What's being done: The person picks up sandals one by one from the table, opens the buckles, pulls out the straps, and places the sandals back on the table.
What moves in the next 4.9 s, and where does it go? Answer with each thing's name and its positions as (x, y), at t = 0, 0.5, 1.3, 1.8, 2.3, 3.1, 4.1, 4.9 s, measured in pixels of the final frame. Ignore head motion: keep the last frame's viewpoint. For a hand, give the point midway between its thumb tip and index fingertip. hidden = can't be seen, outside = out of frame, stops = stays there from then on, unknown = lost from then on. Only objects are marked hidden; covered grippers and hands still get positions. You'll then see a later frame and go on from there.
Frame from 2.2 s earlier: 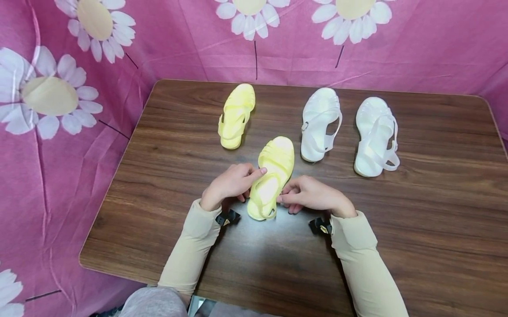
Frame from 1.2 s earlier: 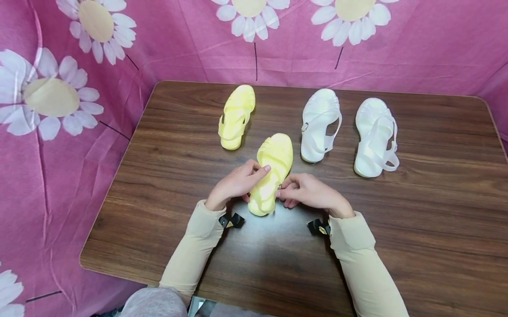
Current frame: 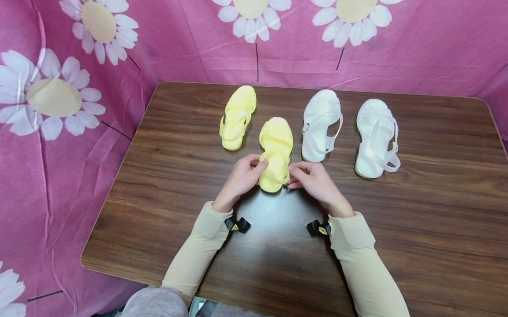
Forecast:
yellow jelly sandal: (275, 154) (275, 148) (274, 142) (274, 140) (274, 140) (273, 138) (274, 126) (274, 124)
left hand: (272, 160) (270, 157) (267, 156) (269, 156) (268, 155) (269, 152) (269, 137) (270, 137)
right hand: (293, 170) (293, 165) (288, 166) (287, 167) (287, 164) (285, 161) (285, 147) (288, 147)

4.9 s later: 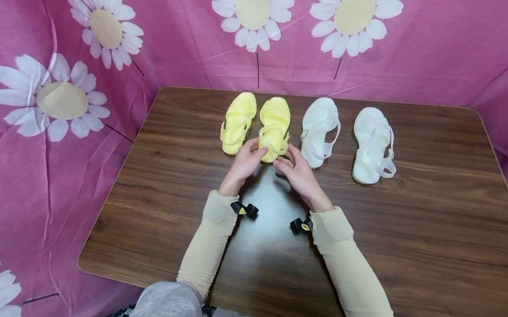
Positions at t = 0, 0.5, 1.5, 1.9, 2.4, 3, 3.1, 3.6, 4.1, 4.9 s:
white jelly sandal: (319, 132) (319, 132) (321, 133) (320, 133) (320, 134) (319, 137) (319, 138) (319, 142) (317, 150) (313, 162)
left hand: (270, 142) (271, 138) (317, 152) (313, 150) (315, 149) (314, 150) (314, 151) (312, 156) (308, 161) (304, 171)
right hand: (287, 151) (308, 144) (346, 142) (338, 145) (337, 144) (339, 145) (339, 145) (337, 149) (335, 160) (331, 174)

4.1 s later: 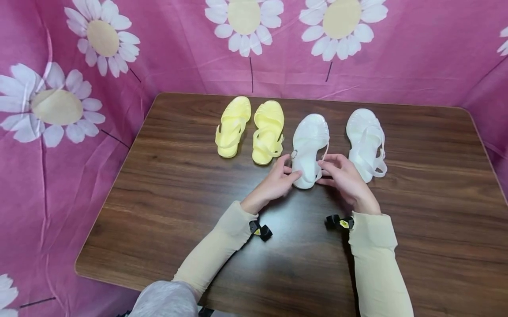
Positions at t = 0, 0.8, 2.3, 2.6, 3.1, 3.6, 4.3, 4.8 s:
white jelly sandal: (310, 151) (306, 162) (303, 173) (301, 177) stops
left hand: (301, 162) (297, 172) (296, 180) (294, 185) (293, 190) (293, 191) (297, 194) (298, 196)
right hand: (327, 160) (323, 174) (321, 176) (320, 181) (319, 186) (321, 182) (317, 172) (297, 188)

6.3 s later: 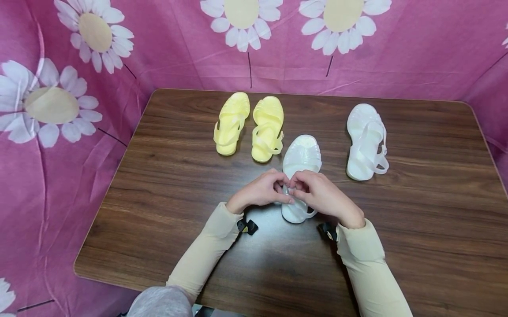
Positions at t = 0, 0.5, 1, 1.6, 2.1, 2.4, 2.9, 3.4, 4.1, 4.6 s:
left hand: (298, 197) (296, 199) (296, 199) (295, 199) (294, 199) (294, 198) (294, 197) (293, 191) stops

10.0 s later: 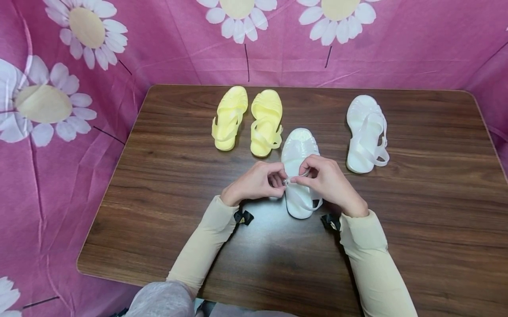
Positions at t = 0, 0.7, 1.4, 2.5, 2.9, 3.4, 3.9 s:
right hand: (303, 180) (305, 179) (307, 172) (310, 178) (307, 180) (325, 169) (324, 175)

